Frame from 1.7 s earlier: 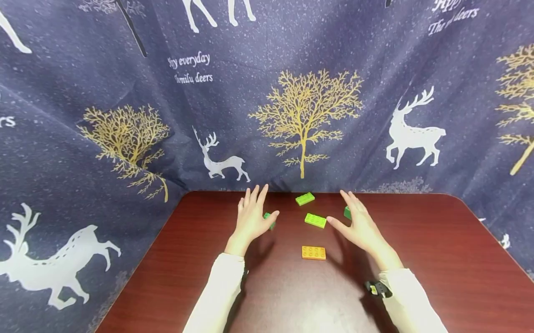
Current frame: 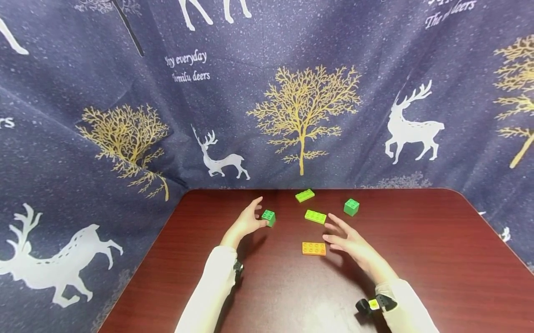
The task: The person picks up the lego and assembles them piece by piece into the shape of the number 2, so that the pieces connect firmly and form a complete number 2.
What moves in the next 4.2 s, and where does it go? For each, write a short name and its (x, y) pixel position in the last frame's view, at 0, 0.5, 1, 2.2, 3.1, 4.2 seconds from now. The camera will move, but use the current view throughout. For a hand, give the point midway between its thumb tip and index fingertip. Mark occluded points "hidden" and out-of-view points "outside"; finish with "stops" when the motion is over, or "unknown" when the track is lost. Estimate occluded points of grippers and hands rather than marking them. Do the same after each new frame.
green square lego brick: (269, 218) (269, 218) (269, 218) (271, 220) (275, 218) (294, 229)
left hand: (264, 211) (264, 215) (267, 217) (268, 219) (272, 218) (292, 230)
right hand: (327, 227) (324, 233) (321, 243) (322, 250) stops

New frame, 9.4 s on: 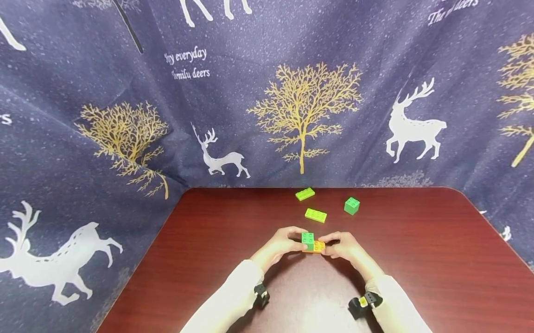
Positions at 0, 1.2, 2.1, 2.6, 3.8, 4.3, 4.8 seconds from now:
right hand: (320, 249) (320, 239) (321, 217) stops

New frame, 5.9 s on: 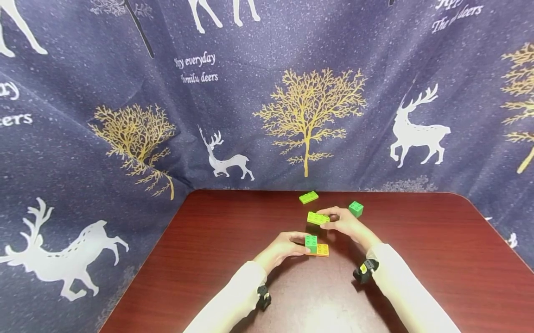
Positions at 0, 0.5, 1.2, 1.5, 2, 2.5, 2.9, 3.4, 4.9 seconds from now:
lime green flat lego plate: (318, 219) (320, 223) (320, 232) (319, 236) (318, 238) stops
right hand: (319, 220) (321, 225) (320, 234) (320, 238) (319, 240) (317, 242) stops

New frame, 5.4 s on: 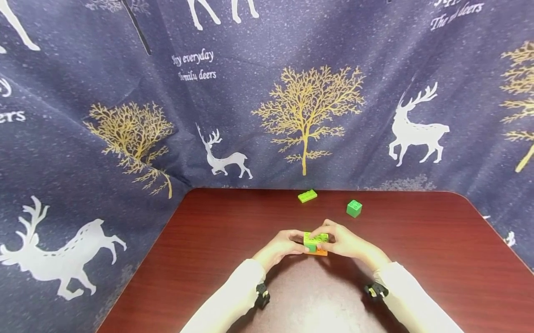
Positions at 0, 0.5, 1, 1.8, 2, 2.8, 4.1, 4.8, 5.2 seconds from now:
right hand: (314, 243) (315, 241) (318, 234) (333, 212) (341, 206) (359, 198) (356, 209) (353, 207) (349, 207)

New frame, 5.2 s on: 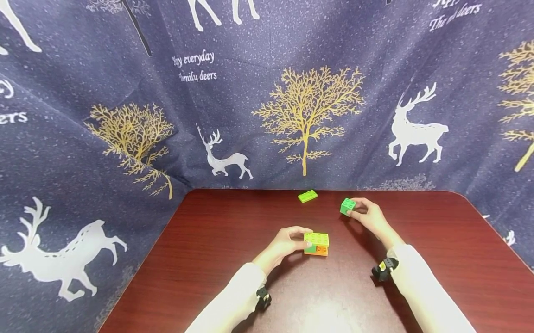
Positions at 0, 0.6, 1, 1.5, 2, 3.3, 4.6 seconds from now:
green square lego brick: (347, 207) (339, 211) (333, 215) (329, 222) (325, 230) stops
right hand: (350, 206) (342, 211) (335, 215) (330, 222) (326, 230) (325, 233) (324, 236)

